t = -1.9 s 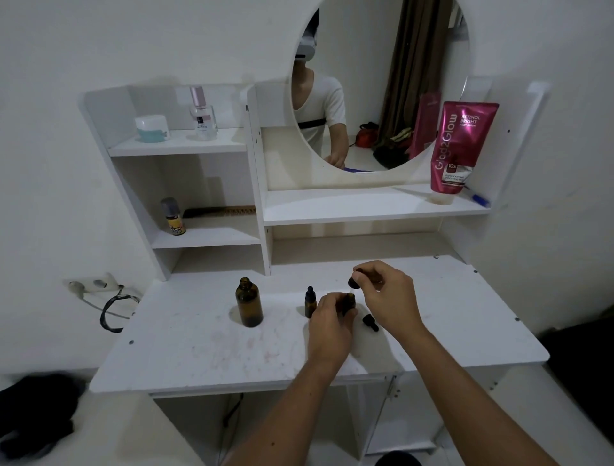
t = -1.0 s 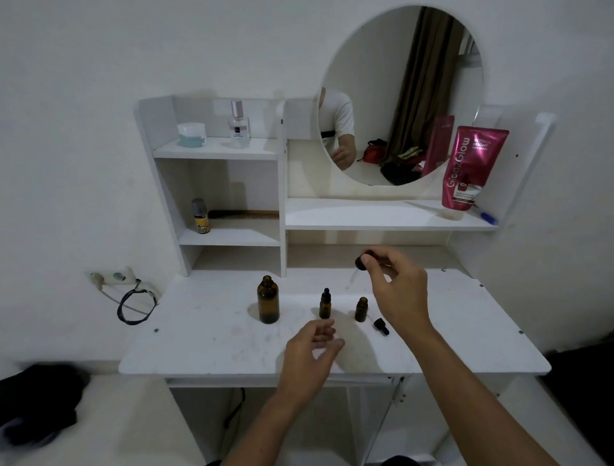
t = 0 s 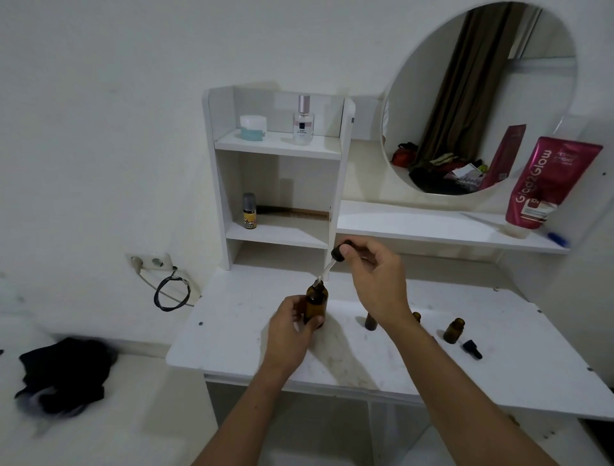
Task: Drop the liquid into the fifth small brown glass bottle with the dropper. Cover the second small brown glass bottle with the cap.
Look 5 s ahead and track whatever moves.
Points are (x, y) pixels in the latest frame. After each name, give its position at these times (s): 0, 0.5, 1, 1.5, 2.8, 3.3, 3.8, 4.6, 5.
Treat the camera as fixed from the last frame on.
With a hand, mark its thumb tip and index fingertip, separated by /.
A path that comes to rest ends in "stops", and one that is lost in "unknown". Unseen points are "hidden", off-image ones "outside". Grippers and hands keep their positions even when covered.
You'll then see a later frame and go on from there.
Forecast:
large black-capped glass dropper: (338, 255) (331, 259) (318, 284) (319, 283) (451, 275) (445, 289) (427, 302) (426, 303) (436, 291)
left hand: (321, 317)/(308, 299) (320, 317)/(307, 299) (319, 316)/(307, 299) (319, 315)/(307, 299) (399, 348)/(387, 327) (419, 325)/(409, 312) (416, 325)/(416, 316) (414, 325)/(412, 314) (408, 342)/(394, 324)
right hand: (347, 249)/(344, 240) (338, 253)/(334, 245) (320, 276)/(319, 277) (319, 275)/(319, 278) (464, 271)/(461, 262) (457, 285)/(453, 280) (436, 296)/(431, 297) (432, 298)/(427, 294) (444, 286)/(442, 279)

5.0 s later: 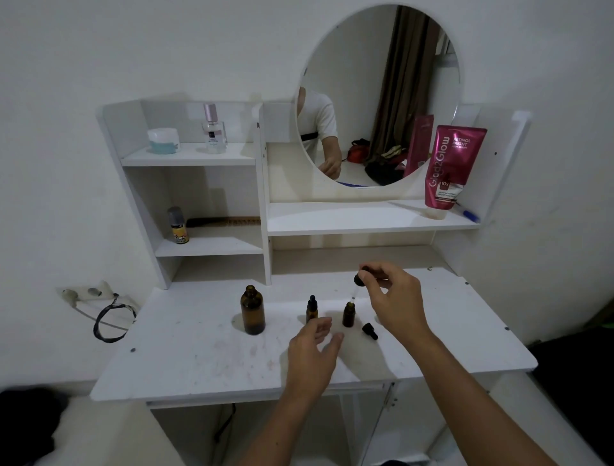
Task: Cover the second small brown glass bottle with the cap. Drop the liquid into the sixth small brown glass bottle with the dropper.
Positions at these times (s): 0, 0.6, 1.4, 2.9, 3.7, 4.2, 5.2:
large black-capped glass dropper: (360, 280) (304, 257) (259, 256) (250, 288) stops
small black dropper cap: (368, 330) hidden hidden hidden (373, 328) (374, 298) (349, 305)
left hand: (342, 332)/(330, 317) (270, 330)/(237, 309) (258, 324)/(244, 307) (259, 328)/(233, 316) (355, 320)/(344, 303) (353, 317)/(348, 306) (351, 313)/(351, 305)
right hand: (364, 274)/(363, 267) (312, 250)/(311, 242) (265, 249)/(262, 242) (309, 288)/(309, 275) (378, 335)/(379, 331) (384, 302)/(381, 291) (354, 298)/(344, 291)

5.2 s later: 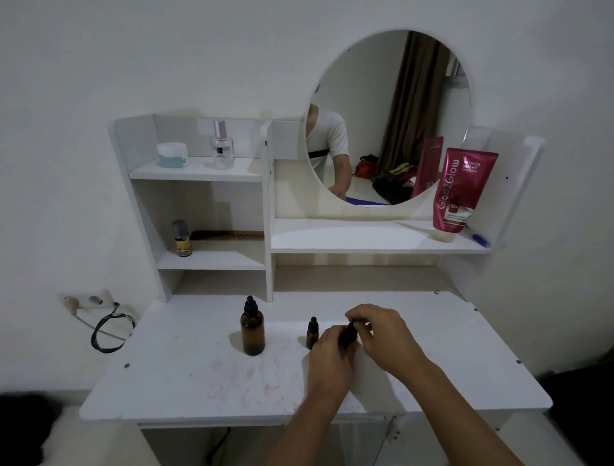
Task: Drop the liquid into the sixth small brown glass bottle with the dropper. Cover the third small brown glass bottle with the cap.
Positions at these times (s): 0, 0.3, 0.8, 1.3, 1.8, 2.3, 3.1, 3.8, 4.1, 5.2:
large black-capped glass dropper: (250, 306) (250, 306) (250, 306) (250, 306) (250, 306) (250, 306) (247, 306) (251, 306) (250, 301) (420, 305)
left hand: (353, 337)/(354, 329) (351, 337)/(353, 332) (350, 339)/(354, 331) (351, 339)/(353, 331) (348, 339)/(350, 333) (309, 365)/(301, 353) (258, 341)/(248, 325) (259, 340)/(248, 325) (258, 341)/(247, 325) (387, 351)/(371, 324)
right hand: (357, 321)/(347, 314) (351, 320)/(345, 307) (351, 321)/(349, 315) (348, 321)/(351, 307) (352, 324)/(349, 317) (318, 308)/(321, 292) (243, 306)/(245, 294) (248, 299)/(251, 305) (247, 293)/(246, 294) (431, 298)/(426, 291)

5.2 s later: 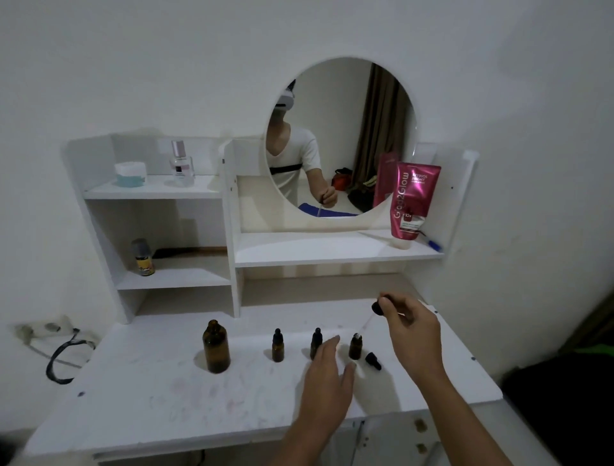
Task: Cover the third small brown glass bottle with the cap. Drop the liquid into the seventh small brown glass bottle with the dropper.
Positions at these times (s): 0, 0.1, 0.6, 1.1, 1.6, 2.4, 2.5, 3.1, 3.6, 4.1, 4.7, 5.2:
large black-capped glass dropper: (377, 309) (378, 307) (369, 316) (360, 322) (360, 320) (261, 299) (246, 298) (224, 289) (217, 322) (216, 322) (228, 284) (347, 303)
left hand: (350, 356)/(335, 331) (357, 349)/(339, 324) (359, 347)/(361, 338) (357, 346)/(362, 338) (359, 346)/(359, 334) (235, 373)/(216, 367) (231, 366)/(202, 353) (234, 352)/(215, 336) (233, 352)/(218, 337) (232, 351)/(219, 338) (229, 359)/(193, 341) (317, 375)/(296, 354)
right hand: (385, 302)/(381, 296) (387, 300)/(384, 294) (374, 310)/(371, 305) (363, 314)/(359, 313) (362, 312)/(359, 309) (267, 292)/(264, 285) (253, 289)/(250, 283) (228, 280)/(225, 273) (215, 313)/(211, 314) (212, 313)/(211, 314) (233, 274)/(231, 268) (355, 297)/(352, 291)

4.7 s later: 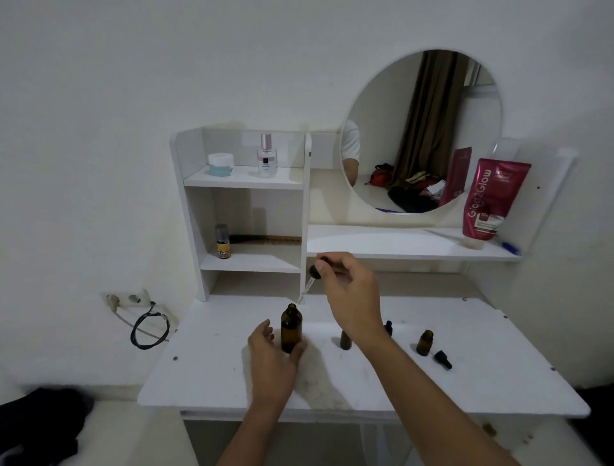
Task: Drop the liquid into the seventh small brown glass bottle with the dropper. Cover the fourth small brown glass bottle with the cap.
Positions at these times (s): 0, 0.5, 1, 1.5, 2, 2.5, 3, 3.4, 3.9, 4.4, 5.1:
large black-capped glass dropper: (315, 272) (432, 301) (467, 311) (442, 322) (439, 323) (443, 317) (425, 301) (345, 299) (315, 285) (304, 282) (293, 308)
left hand: (303, 343)/(269, 323) (392, 368)/(370, 345) (443, 355)/(424, 330) (431, 344)/(431, 337) (431, 343)/(431, 336) (435, 348)/(424, 336) (370, 372)/(365, 358) (304, 352)/(272, 329) (300, 335)/(288, 317) stops
right hand: (323, 263)/(320, 258) (442, 295)/(437, 289) (477, 305)/(474, 300) (448, 316)/(443, 317) (444, 317)/(438, 317) (450, 312)/(447, 305) (432, 298)/(430, 291) (352, 294)/(351, 285) (323, 279)/(321, 272) (311, 276)/(310, 267) (294, 299)/(293, 303)

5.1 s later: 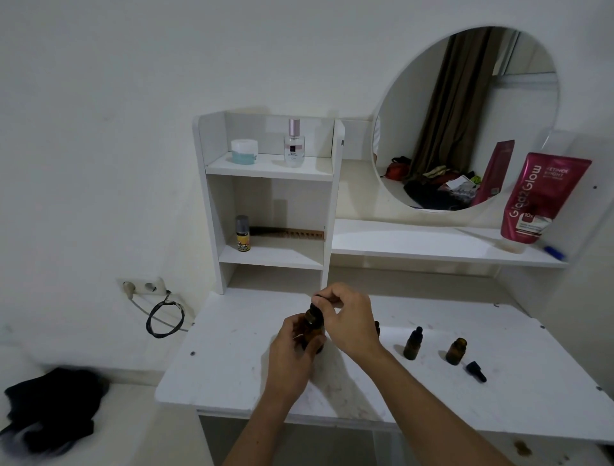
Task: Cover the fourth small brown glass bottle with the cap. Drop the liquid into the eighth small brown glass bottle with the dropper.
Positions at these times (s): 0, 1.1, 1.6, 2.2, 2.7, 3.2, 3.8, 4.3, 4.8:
large black-capped glass dropper: (317, 307) (328, 275) (389, 289) (508, 321) (489, 322) (474, 330) (482, 320) (435, 297) (344, 281)
small brown glass bottle: (456, 351) (456, 351) (456, 351) (456, 351) (459, 348) (461, 348) (468, 351) (469, 357) (470, 364)
left hand: (320, 336)/(309, 317) (320, 341)/(305, 320) (358, 366)/(339, 350) (467, 372)/(444, 339) (464, 352)/(463, 343) (460, 351)/(463, 343) (465, 360)/(457, 342) (389, 382)/(386, 365) (324, 347)/(296, 322)
right hand: (318, 297)/(316, 302) (335, 265)/(330, 258) (399, 282)/(395, 271) (519, 315)/(514, 308) (497, 317)/(493, 310) (480, 323)/(474, 317) (489, 315)/(483, 308) (445, 291)/(440, 281) (353, 272)/(348, 263)

